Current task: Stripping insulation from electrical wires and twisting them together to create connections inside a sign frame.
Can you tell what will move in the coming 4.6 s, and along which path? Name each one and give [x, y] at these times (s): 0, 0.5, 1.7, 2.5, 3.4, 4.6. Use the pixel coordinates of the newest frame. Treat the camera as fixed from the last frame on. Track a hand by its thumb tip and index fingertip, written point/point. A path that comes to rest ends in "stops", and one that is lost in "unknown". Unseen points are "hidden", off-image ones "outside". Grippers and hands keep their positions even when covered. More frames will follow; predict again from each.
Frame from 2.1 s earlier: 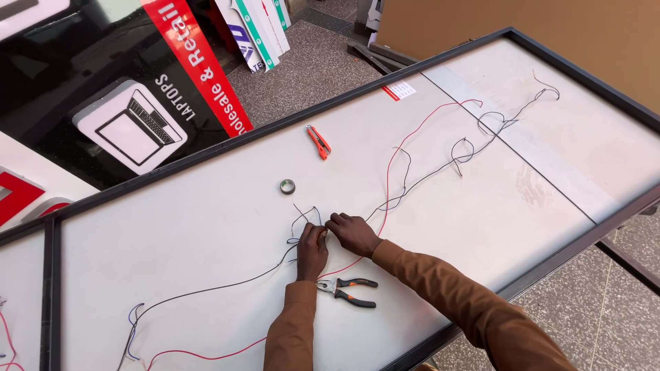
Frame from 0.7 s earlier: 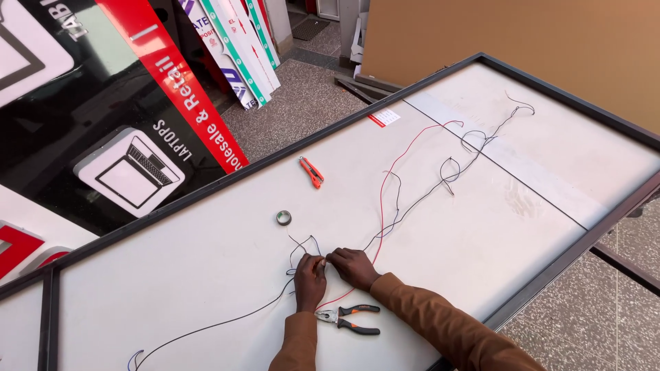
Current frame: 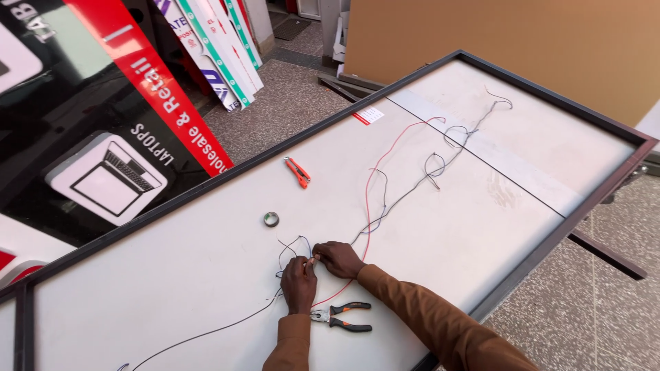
black and orange pliers: [339, 316] [339, 316] [339, 317] [301, 312] [272, 320] [282, 316]
long black wire with blue leads: [305, 264] [293, 277] [278, 284] [267, 289] [255, 303] [255, 333]
left hand: [310, 260]/[308, 262] [287, 279]/[280, 295] [274, 287]/[277, 289] [251, 306]/[263, 293] [255, 309]/[251, 293] [245, 339]/[244, 349]
right hand: [317, 255]/[319, 258] [318, 256]/[313, 257] [349, 336]/[342, 309] [304, 328]/[292, 312] [268, 332]/[264, 321] [271, 326]/[268, 313]

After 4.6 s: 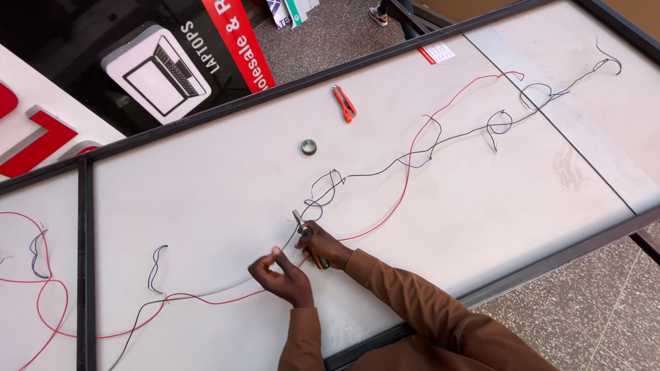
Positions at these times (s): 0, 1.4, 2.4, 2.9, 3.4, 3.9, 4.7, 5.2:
black and orange pliers: [309, 239] [306, 230] [326, 249] [335, 278] stops
long black wire with blue leads: [284, 247] [289, 221] [288, 218] [289, 216] [306, 220] stops
left hand: [273, 250]/[272, 259] [272, 216]/[281, 209] [281, 227]/[287, 224] [286, 219]/[289, 220] [311, 225]/[316, 219] [312, 223]/[313, 224] [315, 225]/[314, 225] [313, 229]/[311, 220]
right hand: [298, 245]/[296, 233] [302, 237]/[298, 232] [336, 262]/[316, 241] [312, 228]/[307, 219] [309, 236]/[305, 236] [319, 238]/[318, 240] [344, 216]/[339, 210] [335, 223]/[334, 224]

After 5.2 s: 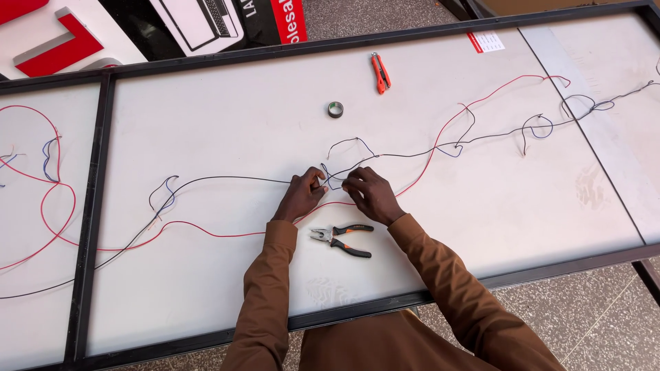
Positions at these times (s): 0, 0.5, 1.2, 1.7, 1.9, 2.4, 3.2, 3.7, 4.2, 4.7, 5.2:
long black wire with blue leads: [325, 180] [317, 182] [320, 187] [322, 189] [323, 191] [320, 195] [322, 189] [325, 186] [318, 183] [320, 183] [325, 186]
left hand: [324, 190]/[323, 181] [321, 195]/[314, 181] [316, 195]/[317, 195] [319, 193]/[320, 192] [326, 200]/[324, 195] [317, 203]/[316, 198] [328, 197]/[321, 196] [326, 191]/[326, 191] [318, 185]/[320, 183] [320, 185]/[322, 184] [326, 191]/[329, 189]
right hand: [348, 188]/[346, 189] [328, 180]/[326, 181] [325, 187]/[325, 186] [327, 189]/[329, 189] [331, 187]/[331, 188] [330, 190]/[326, 189] [325, 186]/[325, 185] [326, 178]/[327, 180] [330, 182]/[326, 172] [325, 182]/[324, 184] [335, 187]/[330, 188]

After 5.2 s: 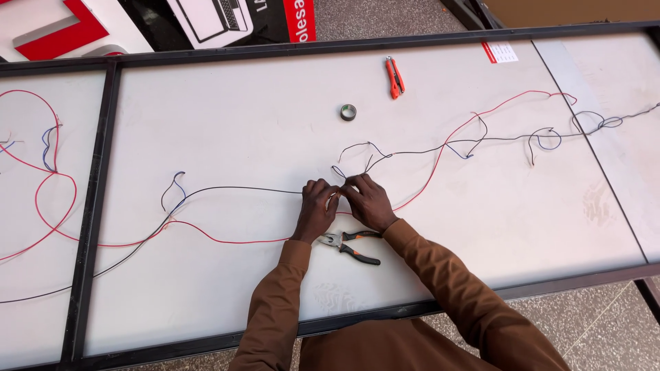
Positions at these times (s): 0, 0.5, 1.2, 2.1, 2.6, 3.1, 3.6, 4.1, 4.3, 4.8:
right hand: [347, 191]/[342, 192] [343, 190]/[344, 189] [344, 196]/[337, 191] [339, 194]/[339, 190] [349, 185]/[349, 178] [350, 190]/[341, 186] [347, 190]/[341, 189] [343, 187]/[346, 187] [341, 179]/[344, 189] [346, 182]/[342, 183]

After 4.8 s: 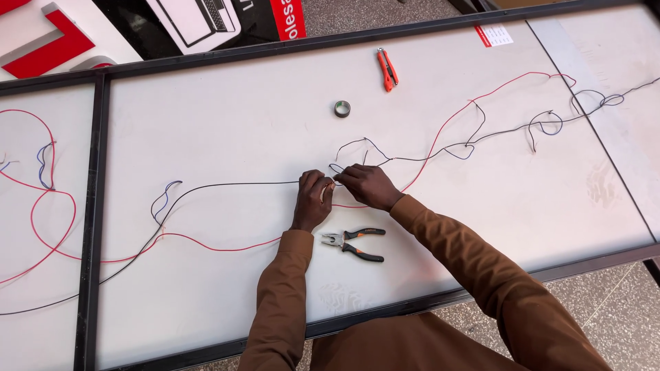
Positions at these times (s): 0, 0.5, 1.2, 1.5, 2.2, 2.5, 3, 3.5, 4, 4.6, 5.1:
right hand: [344, 181]/[340, 182] [341, 183]/[340, 184] [348, 186]/[345, 182] [339, 179]/[339, 180] [336, 178]/[336, 178] [340, 177]/[339, 180] [338, 184]/[348, 187] [336, 177]/[341, 181] [343, 186]/[347, 185] [344, 176]/[345, 176] [346, 243]/[346, 220]

